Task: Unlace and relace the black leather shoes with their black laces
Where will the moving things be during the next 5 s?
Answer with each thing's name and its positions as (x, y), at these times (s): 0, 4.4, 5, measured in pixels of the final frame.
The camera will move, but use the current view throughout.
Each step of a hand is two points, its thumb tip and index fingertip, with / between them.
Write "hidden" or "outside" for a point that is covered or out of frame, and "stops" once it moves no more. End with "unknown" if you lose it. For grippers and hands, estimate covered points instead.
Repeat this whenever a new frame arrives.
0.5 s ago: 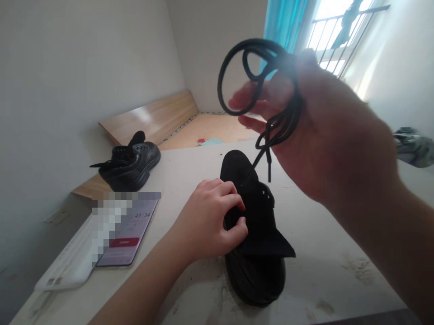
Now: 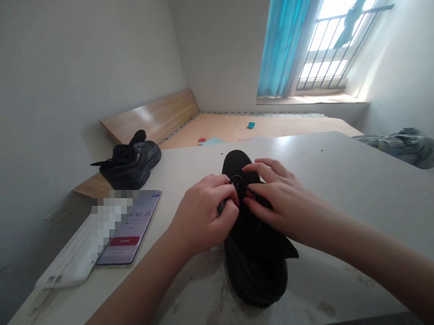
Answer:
black leather shoe: (254, 248) (168, 160) (168, 160)
black leather shoe: (131, 166) (176, 103) (251, 165)
black insole: (138, 139) (164, 59) (254, 138)
black insole: (243, 190) hidden (170, 136)
left hand: (231, 201)/(237, 209) (167, 126)/(154, 121) (248, 186)/(249, 186)
right hand: (245, 201)/(248, 204) (179, 160)/(186, 153) (271, 158)/(268, 148)

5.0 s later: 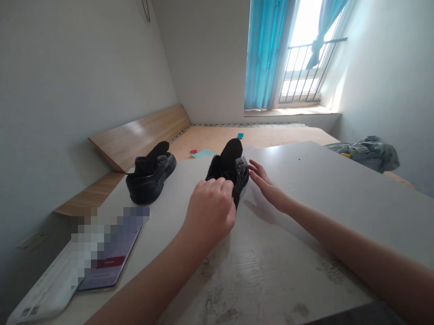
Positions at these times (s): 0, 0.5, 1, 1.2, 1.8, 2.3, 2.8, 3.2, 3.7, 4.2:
black leather shoe: (229, 179) (235, 206) (247, 250) (248, 251) (249, 250) (246, 250) (247, 256) stops
black shoelace: hidden hidden (243, 244) (243, 244) (271, 188) (258, 204) hidden hidden hidden hidden
black insole: (230, 155) (231, 192) (238, 226) (236, 224) (241, 226) (239, 223) (223, 196) (255, 230) (251, 210) (255, 213)
left hand: (228, 198)/(230, 197) (269, 244)/(257, 253) (217, 186)/(208, 173) (215, 186)/(211, 178) (216, 187)/(213, 177) (218, 185)/(214, 181) (193, 160)/(193, 159) (212, 176)/(207, 179) (219, 183)/(221, 173) (234, 194)/(231, 178)
right hand: (250, 171)/(249, 160) (246, 183)/(233, 177) (243, 200)/(232, 186) (250, 244)/(235, 218) (253, 180)/(265, 200) (258, 211)/(254, 203) (228, 195)/(231, 208) (244, 216)/(265, 226) (237, 190)/(238, 195) (230, 213)/(227, 195)

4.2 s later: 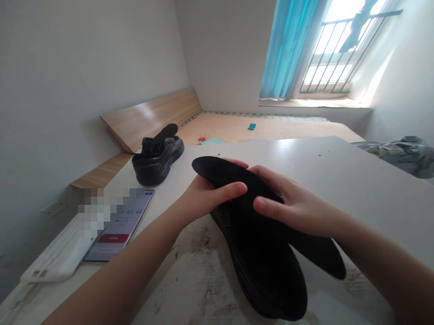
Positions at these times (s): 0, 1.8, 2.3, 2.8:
black insole: (271, 209) (333, 227) (305, 233) (282, 238)
left hand: (248, 186)/(245, 167) (241, 203)/(241, 211) (247, 187)/(229, 203) (242, 224)/(237, 215)
right hand: (242, 206)/(238, 186) (300, 236)/(289, 189) unknown

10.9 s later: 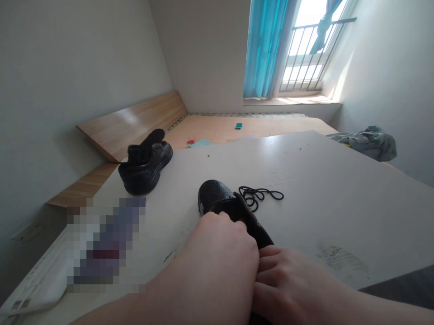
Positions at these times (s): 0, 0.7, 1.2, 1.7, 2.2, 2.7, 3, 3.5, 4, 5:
black leather shoe: (241, 219) (248, 235) (255, 254) (242, 246) stops
black shoelace: (256, 196) (256, 196) (256, 196) (232, 171) (232, 175) (212, 144) (178, 123) (204, 162) (241, 195) (236, 194)

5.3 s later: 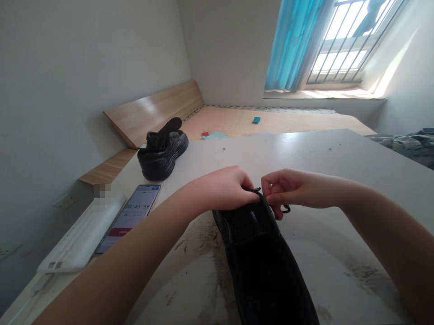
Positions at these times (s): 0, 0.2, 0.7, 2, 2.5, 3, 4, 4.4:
black leather shoe: (260, 255) (260, 255) (258, 255) (257, 250) (257, 250) (257, 250) (257, 250) (260, 242)
black shoelace: (258, 191) (258, 192) (259, 192) (267, 166) (214, 156) (244, 177) (212, 171) (217, 178)
left hand: (260, 201)/(244, 208) (258, 201)/(245, 207) (261, 199)/(244, 206) (264, 163)/(253, 178) unknown
right hand: (261, 203)/(271, 205) (262, 204)/(272, 205) (262, 206)/(271, 206) (285, 160)/(271, 189) (353, 111)/(354, 161) unknown

